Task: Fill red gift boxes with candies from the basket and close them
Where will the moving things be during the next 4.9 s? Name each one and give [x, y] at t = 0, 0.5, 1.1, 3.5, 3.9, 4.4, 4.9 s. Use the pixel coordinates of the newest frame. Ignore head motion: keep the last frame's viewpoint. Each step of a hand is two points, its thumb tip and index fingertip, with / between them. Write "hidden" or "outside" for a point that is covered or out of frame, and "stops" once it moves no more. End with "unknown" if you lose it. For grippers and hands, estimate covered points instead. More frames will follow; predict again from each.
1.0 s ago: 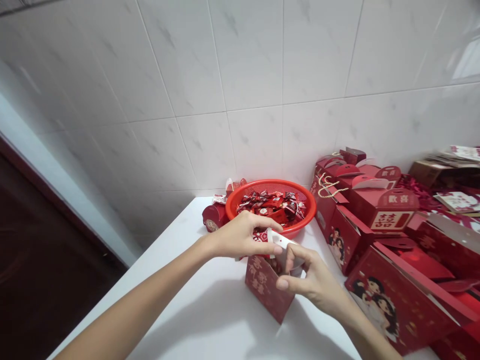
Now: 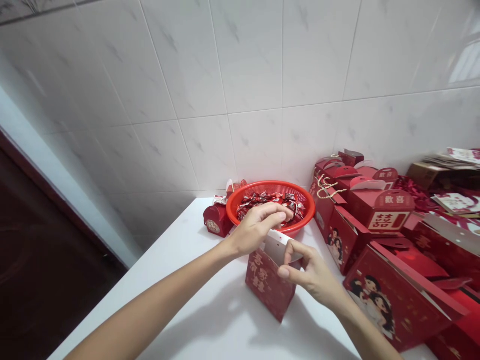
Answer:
red gift bag with gold characters: [270, 282] [270, 280] [268, 274] outside outside hidden hidden
small red gift box with round gold emblem: [216, 220] [216, 220] [216, 220] [216, 220] [216, 220] [214, 236] [259, 282]
left hand: [285, 213]/[294, 221] [264, 255]/[273, 227] [259, 245]/[267, 241] [257, 239]/[256, 249] [205, 213]/[211, 200] [207, 228]/[213, 230] [250, 266]/[253, 277]
right hand: [274, 270]/[293, 267] [284, 255]/[277, 245] [283, 247]/[279, 246] unknown

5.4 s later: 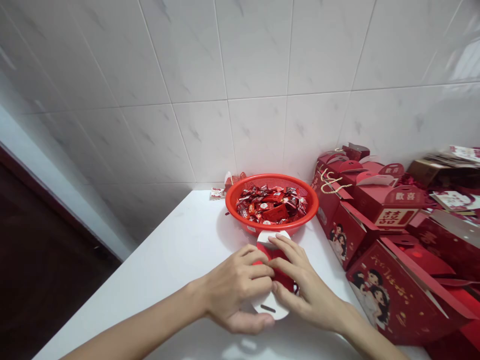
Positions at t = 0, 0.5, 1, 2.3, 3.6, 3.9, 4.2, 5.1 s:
small red gift box with round gold emblem: [273, 280] [273, 296] [274, 290] [265, 276] [268, 272] stops
red and gold candy packet: hidden hidden hidden hidden hidden [262, 191] [262, 209] [267, 217]
left hand: [274, 319]/[271, 300] [269, 295]/[267, 305] [274, 286]/[278, 290] [239, 258]/[258, 248] [272, 197]/[271, 193] [257, 193]/[263, 179] [272, 199]/[274, 205] [277, 217]/[281, 209]
right hand: [273, 285]/[263, 271] [276, 308]/[263, 296] [263, 320]/[276, 294] [275, 286]/[282, 263] [273, 284]/[277, 261] stops

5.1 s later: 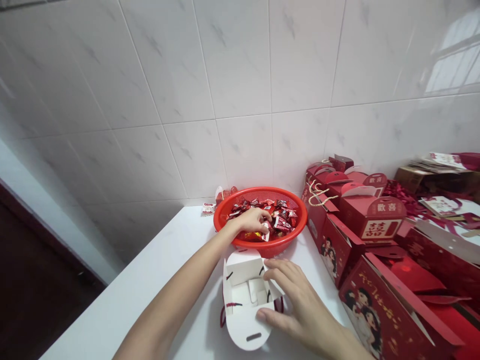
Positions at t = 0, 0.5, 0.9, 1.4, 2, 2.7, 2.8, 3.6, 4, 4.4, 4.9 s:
small red gift box with round gold emblem: [249, 299] [248, 300] [249, 299] [249, 299] [249, 300] [247, 302] [247, 305] [246, 308] stops
red and gold candy packet: [257, 234] [248, 224] [243, 219] [236, 219] [243, 233] [220, 251] [214, 271] [214, 284] [250, 264] [248, 286] [244, 301]
red candy packet with white circle: hidden hidden hidden hidden hidden [256, 246] [255, 271] [251, 300] [251, 300] hidden hidden
left hand: [266, 234]/[271, 225] [263, 213]/[258, 212] [255, 197]/[254, 205] [250, 204]/[238, 211] [252, 229]/[259, 224] [256, 235]/[252, 234] [252, 258]/[250, 257] [255, 259]/[247, 266] [271, 221]/[264, 239] [259, 251]/[257, 261] [232, 312]/[243, 306]

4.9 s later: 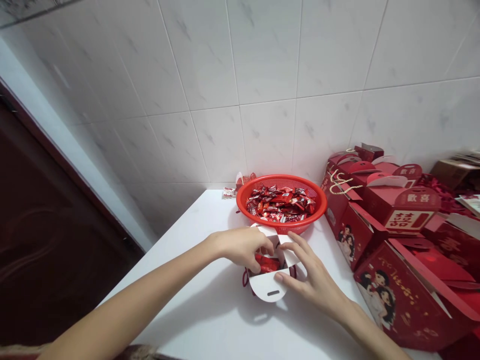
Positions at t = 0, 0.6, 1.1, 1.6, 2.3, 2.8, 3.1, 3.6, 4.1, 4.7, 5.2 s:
left hand: [257, 271]/[266, 268] [259, 252]/[262, 255] [260, 249]/[264, 252] [254, 234]/[256, 231] [253, 250]/[254, 225] [255, 252]/[256, 236] [255, 255]/[257, 226] [257, 265]/[262, 246] [264, 281]/[262, 260] [261, 259]/[264, 242] [258, 249]/[266, 250]
right hand: [277, 272]/[277, 254] [277, 271]/[277, 254] [279, 271]/[279, 253] [285, 261]/[293, 238] [277, 280]/[275, 254] [276, 281]/[273, 259] [275, 283]/[274, 261] [274, 291]/[273, 267] [278, 262]/[278, 244] [298, 244]/[299, 237] [286, 249]/[290, 233]

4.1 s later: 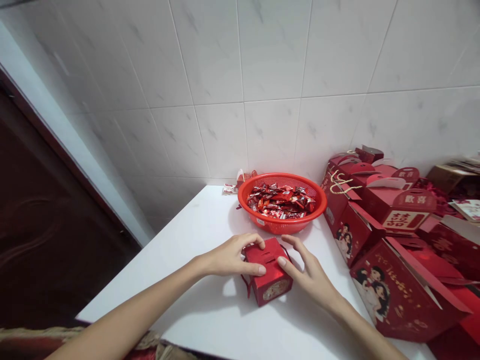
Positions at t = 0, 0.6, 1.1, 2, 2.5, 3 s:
small red gift box with round gold emblem: [269, 271] [268, 257] [271, 259] [404, 279] outside [418, 227]
left hand: [265, 272]/[263, 253] [262, 253]/[265, 236] [262, 241]/[269, 242] [260, 246]/[270, 245] [263, 249]/[272, 256] [260, 248]/[270, 255]
right hand: [279, 256]/[279, 239] [299, 239]/[300, 232] [289, 242]/[292, 227] outside outside [455, 191]/[448, 189]

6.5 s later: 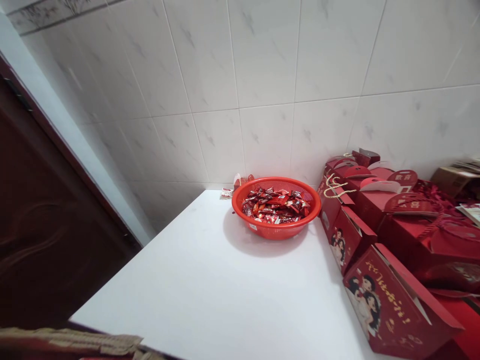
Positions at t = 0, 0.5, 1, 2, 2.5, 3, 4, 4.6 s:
plain red tapered gift bag: hidden hidden [149, 283] [166, 280] [171, 286] [200, 302] [252, 281] [241, 286]
red gift box with gold cord: hidden hidden [196, 198] [210, 220] stops
small red gift box with red cord: hidden hidden [212, 238] [229, 240] stops

